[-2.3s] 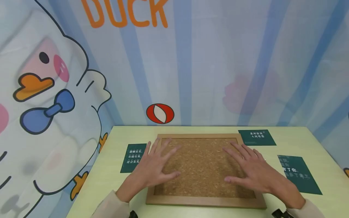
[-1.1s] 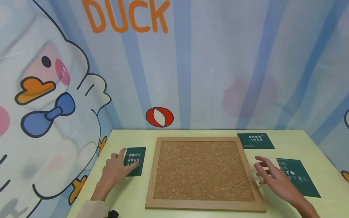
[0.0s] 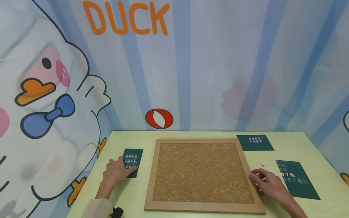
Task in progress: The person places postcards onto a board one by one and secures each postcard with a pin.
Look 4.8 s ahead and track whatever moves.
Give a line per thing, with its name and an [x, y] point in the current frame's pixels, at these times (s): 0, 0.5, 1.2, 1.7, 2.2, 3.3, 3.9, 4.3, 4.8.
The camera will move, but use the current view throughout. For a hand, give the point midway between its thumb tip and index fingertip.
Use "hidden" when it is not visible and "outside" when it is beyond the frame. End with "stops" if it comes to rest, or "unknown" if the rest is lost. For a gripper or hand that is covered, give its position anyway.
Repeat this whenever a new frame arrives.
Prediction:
green postcard with three lines of white text: [131, 163] [130, 163] [132, 159] [150, 155] [165, 156] [170, 158] stops
left hand: [131, 159] [130, 157] [134, 153] [150, 150] [164, 150] [170, 153] stops

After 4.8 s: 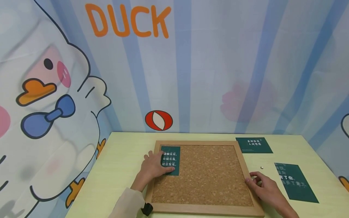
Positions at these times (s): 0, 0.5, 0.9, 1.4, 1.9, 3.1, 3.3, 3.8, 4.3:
right hand: [241, 171] [241, 171] [241, 171] [252, 165] [255, 170] [250, 171] [249, 170] [241, 159] [222, 148]

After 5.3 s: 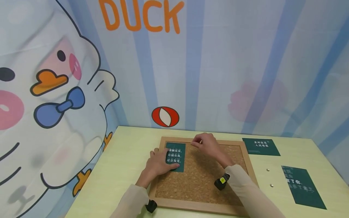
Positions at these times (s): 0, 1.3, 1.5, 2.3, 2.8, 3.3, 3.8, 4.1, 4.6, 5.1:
small silver pin: [191, 144] [184, 146] [184, 146] hidden hidden hidden hidden hidden hidden [184, 146]

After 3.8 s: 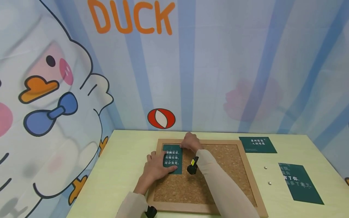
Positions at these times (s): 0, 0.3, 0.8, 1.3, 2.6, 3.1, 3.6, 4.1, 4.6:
right hand: [182, 143] [182, 143] [182, 143] [183, 141] [249, 146] [281, 165] [290, 175] [296, 177] [297, 175]

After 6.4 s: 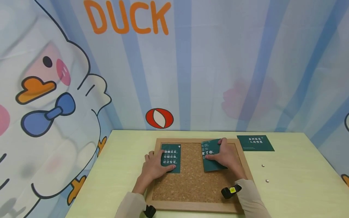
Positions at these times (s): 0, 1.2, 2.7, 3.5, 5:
green postcard with large white and faded text: [215, 155] [194, 158] stops
left hand: [169, 154] [169, 154] [186, 140] [187, 142] [188, 143]
right hand: [209, 146] [191, 147] [191, 150] [192, 150] [257, 174]

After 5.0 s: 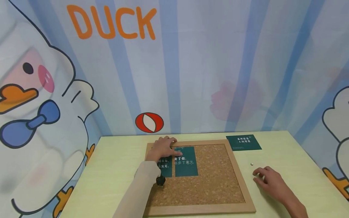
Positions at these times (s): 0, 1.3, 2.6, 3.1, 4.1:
small silver pin: hidden [251, 172] [203, 147] [195, 146] [192, 147]
right hand: [246, 172] [245, 168] [200, 145] [193, 143] [190, 144]

